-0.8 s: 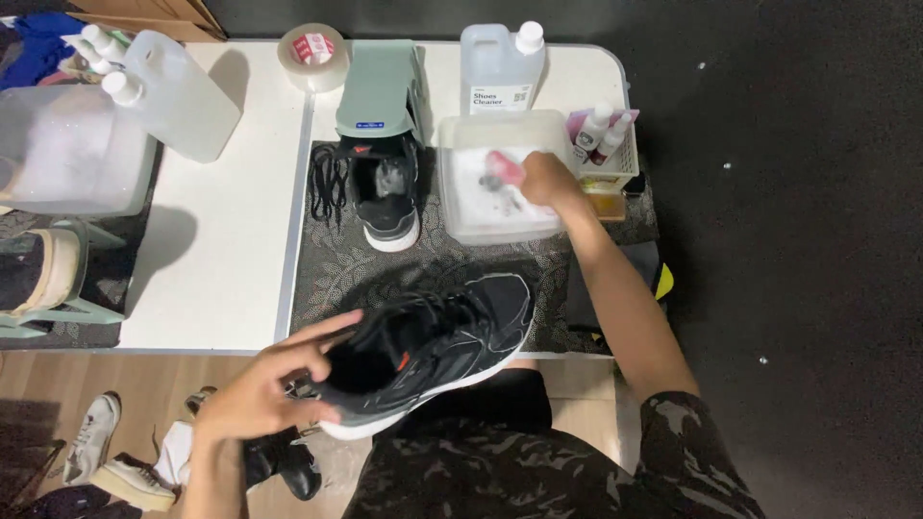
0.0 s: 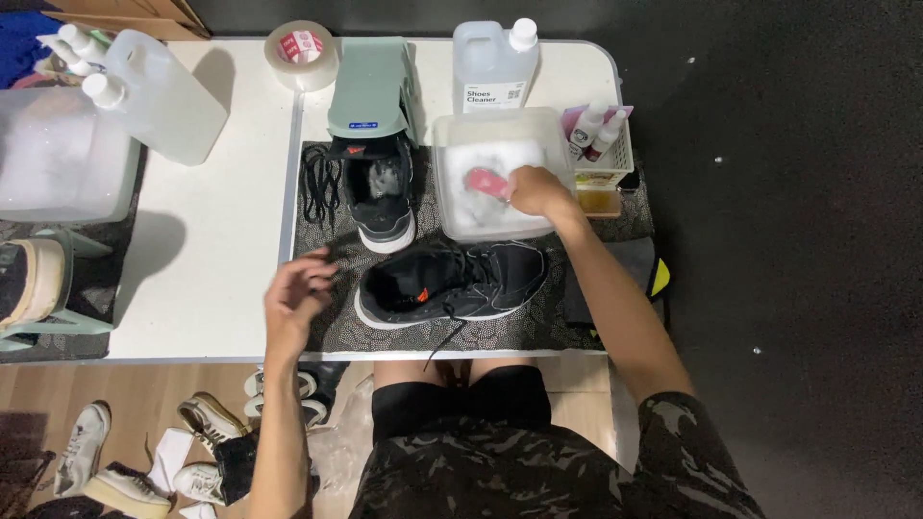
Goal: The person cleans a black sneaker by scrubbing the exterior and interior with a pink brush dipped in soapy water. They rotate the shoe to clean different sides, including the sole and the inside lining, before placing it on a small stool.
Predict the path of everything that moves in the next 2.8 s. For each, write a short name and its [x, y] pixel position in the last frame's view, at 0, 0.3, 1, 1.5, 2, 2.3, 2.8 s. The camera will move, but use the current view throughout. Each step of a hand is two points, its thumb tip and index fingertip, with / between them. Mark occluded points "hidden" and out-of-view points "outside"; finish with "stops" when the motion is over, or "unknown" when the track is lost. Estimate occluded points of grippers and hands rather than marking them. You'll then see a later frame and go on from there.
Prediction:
pink scrub brush: [492, 185] [484, 198] [495, 183] [494, 179] [492, 173] [501, 150] [493, 140]
left hand: [326, 297]/[323, 265] [293, 286]/[295, 278] [289, 288]/[287, 281] [286, 286]/[292, 282] stops
right hand: [515, 192]/[508, 199] [508, 195]/[502, 205] [507, 201]/[508, 198] [523, 191]/[526, 192] [515, 191]/[513, 197] [509, 180]/[500, 174] [508, 156]/[512, 169]

